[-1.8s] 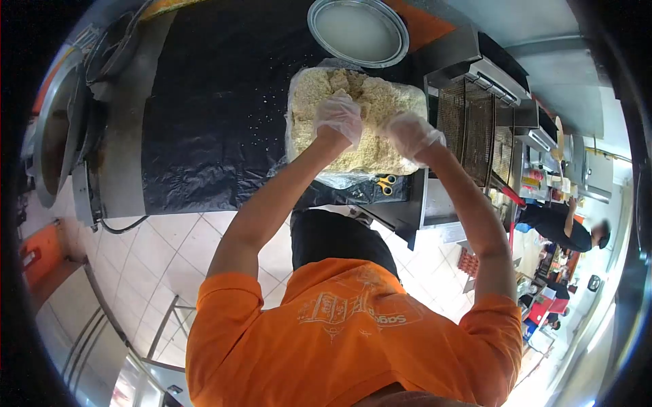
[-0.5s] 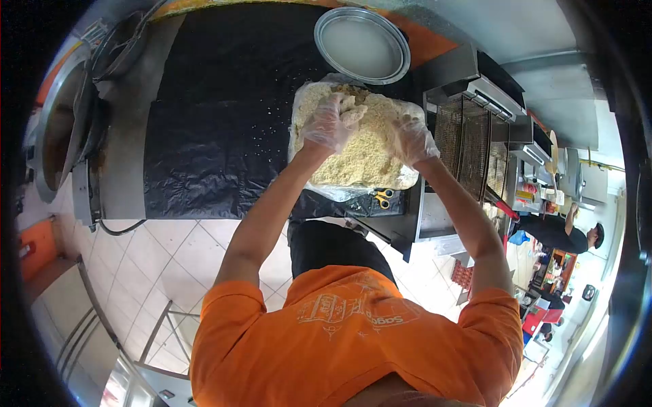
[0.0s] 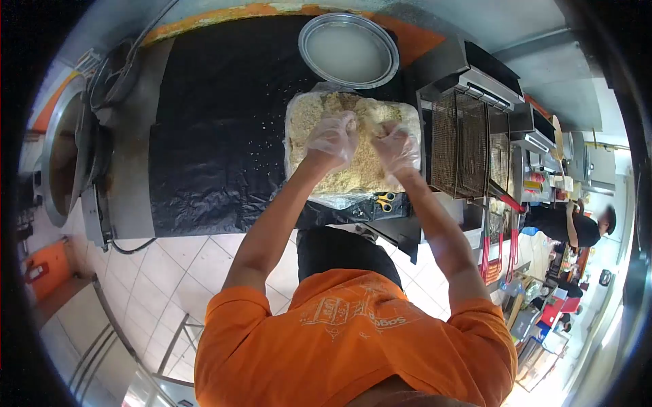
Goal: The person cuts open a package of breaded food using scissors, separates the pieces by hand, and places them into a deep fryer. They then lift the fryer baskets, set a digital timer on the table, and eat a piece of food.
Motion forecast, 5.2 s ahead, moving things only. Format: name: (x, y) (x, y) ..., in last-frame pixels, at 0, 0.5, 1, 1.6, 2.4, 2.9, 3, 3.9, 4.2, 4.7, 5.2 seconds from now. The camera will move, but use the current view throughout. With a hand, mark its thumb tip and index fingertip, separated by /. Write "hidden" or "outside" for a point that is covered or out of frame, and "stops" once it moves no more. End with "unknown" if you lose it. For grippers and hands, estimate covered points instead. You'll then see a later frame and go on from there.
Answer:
bunch of pale breaded pieces: (348, 124) (345, 129) (324, 131) (321, 128) (323, 133) (323, 129) (325, 127) (341, 129) (337, 129) (416, 122) (490, 123)
flat clump of breaded pieces: hidden hidden hidden hidden hidden hidden hidden (380, 121) (396, 124) (498, 174) (536, 200)
left hand: (354, 133)/(353, 117) (357, 131)/(344, 116) (330, 138)/(318, 120) (330, 140)/(321, 120) (329, 139)/(321, 120) (332, 136)/(326, 119) (333, 134)/(328, 117) (344, 134)/(339, 119) (346, 138)/(335, 117) unknown
right hand: (374, 129)/(381, 129) (372, 126)/(363, 123) (379, 114)/(378, 104) (381, 114)/(383, 106) (384, 114)/(386, 113) (388, 116)/(386, 114) (392, 118)/(392, 116) (400, 120)/(399, 113) (423, 113)/(426, 109) unknown

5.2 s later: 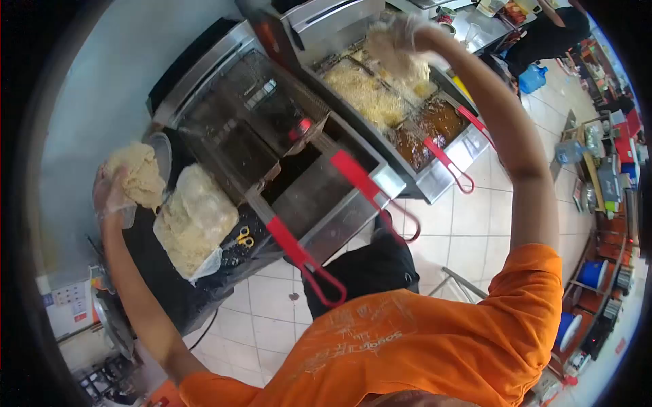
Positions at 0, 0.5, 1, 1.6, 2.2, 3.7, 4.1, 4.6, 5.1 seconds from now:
bunch of pale breaded pieces: (137, 174) (306, 10) (387, 57) (412, 59) hidden hidden hidden hidden hidden
flat clump of breaded pieces: (395, 55) (384, 70) hidden hidden hidden hidden hidden hidden hidden
left hand: (122, 161)/(116, 158) outside (390, 43)/(380, 41) (411, 44)/(402, 44) (194, 72)/(184, 78) (198, 213)/(195, 207) (190, 216)/(191, 213) (188, 220)/(191, 217) (191, 221)/(192, 219)
right hand: (394, 28)/(399, 28) (379, 56)/(377, 56) (505, 115)/(499, 120) (487, 159)/(484, 164) (488, 69)/(477, 70) (188, 219)/(199, 210) (206, 211)/(213, 205) (190, 213)/(187, 208) (190, 212)/(192, 210)

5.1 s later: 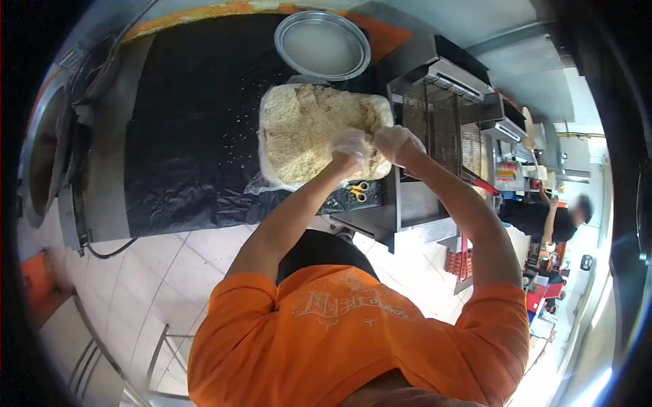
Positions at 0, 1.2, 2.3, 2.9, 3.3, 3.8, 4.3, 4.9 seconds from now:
bunch of pale breaded pieces: hidden (339, 120) (339, 121) (346, 122) (337, 132) (333, 131) (329, 133) (328, 134)
left hand: (366, 144)/(360, 141) (333, 127)/(321, 125) (337, 133)/(337, 119) (350, 138)/(342, 124) (340, 131)/(343, 119) (341, 138)/(334, 124) (331, 140)/(332, 125) (341, 131)/(334, 126)
right hand: (387, 143)/(385, 142) (356, 102)/(349, 96) (359, 116)/(357, 107) (354, 114)/(351, 102) (372, 122)/(364, 108) (377, 117)/(383, 112) (376, 112)/(385, 108) (369, 105)/(375, 108)

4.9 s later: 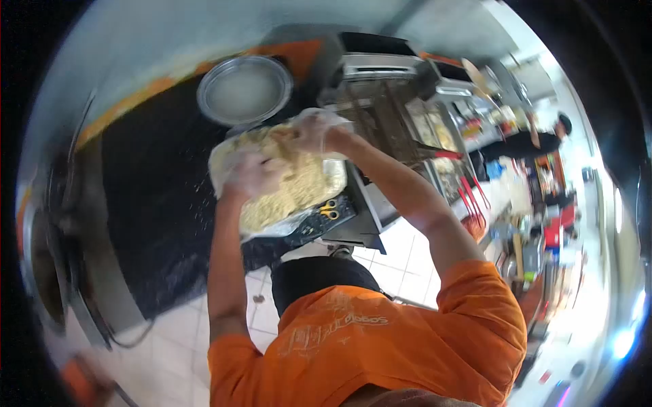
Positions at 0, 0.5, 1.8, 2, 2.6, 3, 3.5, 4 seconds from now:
bunch of pale breaded pieces: (267, 175) (294, 143) (457, 119) (453, 124) (457, 129) (465, 151) (459, 141) (442, 130)
small clump of breaded pieces: (287, 142) (444, 104) hidden hidden hidden hidden hidden hidden
left hand: (277, 168)/(270, 165) (297, 136)/(293, 123) (462, 118)/(458, 105) (457, 123)/(452, 113) (461, 132)/(456, 122) (469, 152)/(462, 142) (463, 142)/(456, 132) (444, 128)/(440, 124)
right hand: (289, 135)/(300, 133) (454, 97)/(460, 100) (503, 169)/(499, 167) (500, 198)/(497, 198) (488, 216)/(483, 216) (486, 215)/(482, 215) (484, 219)/(479, 219) (485, 206)/(481, 205)

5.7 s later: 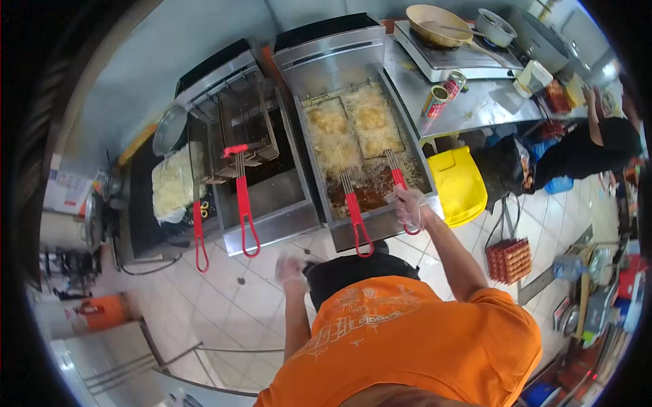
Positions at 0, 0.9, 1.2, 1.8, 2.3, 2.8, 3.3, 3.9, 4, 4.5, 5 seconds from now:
left hand: (283, 256)/(286, 251) (362, 206)/(365, 209) (361, 210)/(362, 211) (363, 212)/(364, 211) (367, 205)/(369, 206) (344, 212)/(351, 214) (250, 329)/(254, 329) (230, 334)/(235, 332) (224, 343)/(229, 341) (227, 327)/(234, 328) (197, 300)/(203, 302)
right hand: (399, 186)/(402, 201) (399, 194)/(402, 203) (406, 202)/(408, 209) (407, 204)/(410, 212) (405, 200)/(412, 209) (400, 194)/(405, 196) (248, 143)/(252, 125) (161, 179)/(162, 172) (168, 171)/(168, 167) (170, 179)/(170, 174) (163, 164)/(168, 160)

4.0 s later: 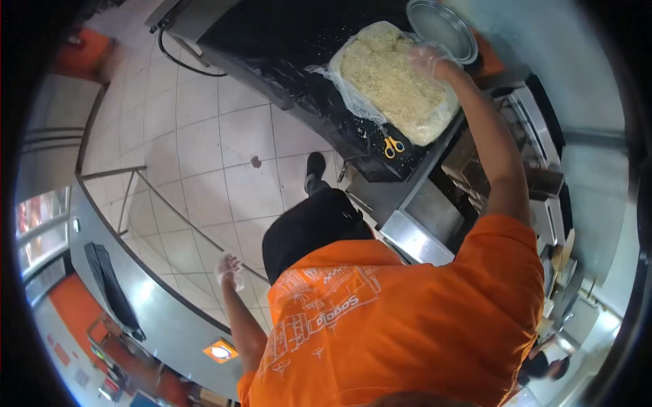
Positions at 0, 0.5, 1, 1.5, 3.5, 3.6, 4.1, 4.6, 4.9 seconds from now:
left hand: (227, 253)/(231, 251) (243, 237)/(248, 241) (227, 172)/(231, 179) (216, 125)/(218, 130) (276, 139)/(276, 135) (298, 160)/(304, 154) (299, 212)/(305, 201) (229, 300)/(230, 286) (196, 330)/(196, 322)
right hand: (411, 62)/(410, 54) (398, 66)/(397, 57) (412, 46)/(416, 48) (411, 60)/(419, 61) (493, 282)/(496, 282) (496, 271)/(497, 274) (523, 287)/(527, 285) (476, 267)/(491, 235) (187, 283)/(172, 268)

